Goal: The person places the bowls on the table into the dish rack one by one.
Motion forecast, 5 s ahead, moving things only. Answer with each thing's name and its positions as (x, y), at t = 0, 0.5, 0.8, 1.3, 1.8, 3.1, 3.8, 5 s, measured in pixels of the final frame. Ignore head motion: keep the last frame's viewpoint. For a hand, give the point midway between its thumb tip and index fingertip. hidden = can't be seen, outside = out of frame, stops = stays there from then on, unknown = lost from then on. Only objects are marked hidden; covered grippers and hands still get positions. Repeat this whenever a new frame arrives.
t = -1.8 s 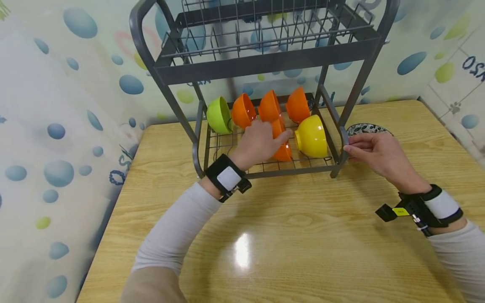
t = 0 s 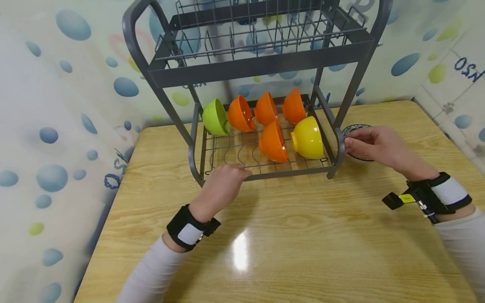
pink bowl with black floral interior: (358, 135) (358, 135) (368, 142) (367, 142) (366, 142) (376, 135) (379, 166) (295, 212)
left hand: (242, 176) (240, 177) (240, 177) (241, 177) (241, 177) (240, 175) (240, 176) (277, 189)
right hand: (343, 142) (365, 128) (366, 133) (369, 134) (371, 129) (388, 129) (382, 150) (298, 192)

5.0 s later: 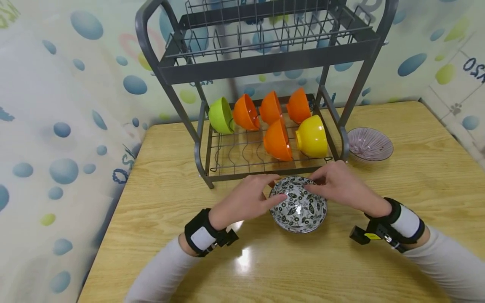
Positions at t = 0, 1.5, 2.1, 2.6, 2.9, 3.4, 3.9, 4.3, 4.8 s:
pink bowl with black floral interior: (298, 205) (255, 166) (240, 124) (245, 128) (249, 134) (255, 136) (256, 136) (256, 138) (254, 141)
left hand: (281, 186) (242, 145) (223, 106) (231, 113) (236, 119) (242, 123) (241, 129) (241, 132) (239, 136)
right hand: (302, 190) (341, 143) stops

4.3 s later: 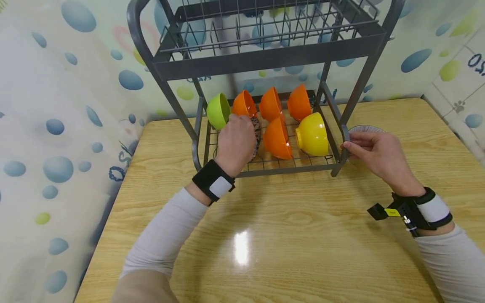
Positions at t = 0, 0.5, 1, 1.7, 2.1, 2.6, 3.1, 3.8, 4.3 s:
pink bowl with black floral interior: (255, 136) (253, 139) (252, 141) (249, 141) stops
left hand: (239, 130) (238, 134) (239, 140) (244, 138) (237, 150) (232, 170) (228, 173) stops
right hand: (341, 142) (341, 142) (341, 142) (341, 142) (341, 143) (341, 144) (341, 144) (342, 144) (364, 129)

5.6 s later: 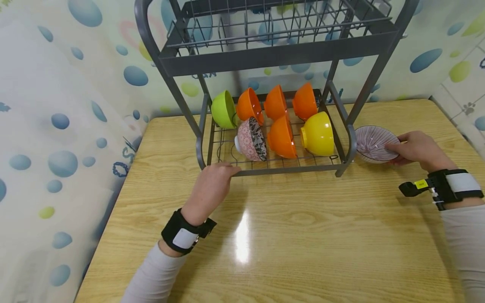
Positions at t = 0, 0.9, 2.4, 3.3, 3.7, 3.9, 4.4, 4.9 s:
purple striped bowl: (376, 144) (390, 146) (319, 213) (292, 218) (284, 220) (279, 215) (246, 187) (230, 144)
left hand: (231, 170) (231, 170) (237, 172) (277, 201) (269, 198) (263, 195) (239, 162) (215, 127)
right hand: (382, 145) (399, 147) (318, 201) (294, 203) (287, 203) (287, 198) (341, 153) (356, 143)

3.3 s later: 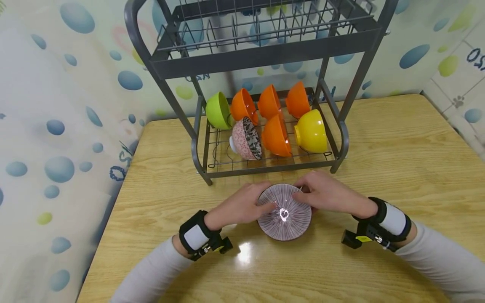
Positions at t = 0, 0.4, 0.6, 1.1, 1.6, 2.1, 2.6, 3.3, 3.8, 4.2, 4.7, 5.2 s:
purple striped bowl: (283, 212) (277, 214) (272, 209) (241, 183) (225, 142) (218, 135) (218, 129) (225, 130) (229, 133) (230, 134) (227, 136) (223, 137)
left hand: (273, 198) (265, 196) (259, 194) (234, 162) (209, 127) (196, 114) (198, 110) (209, 117) (212, 123) (215, 126) (211, 127) (207, 129)
right hand: (289, 200) (282, 200) (282, 195) (334, 149) (348, 139) (343, 144) stops

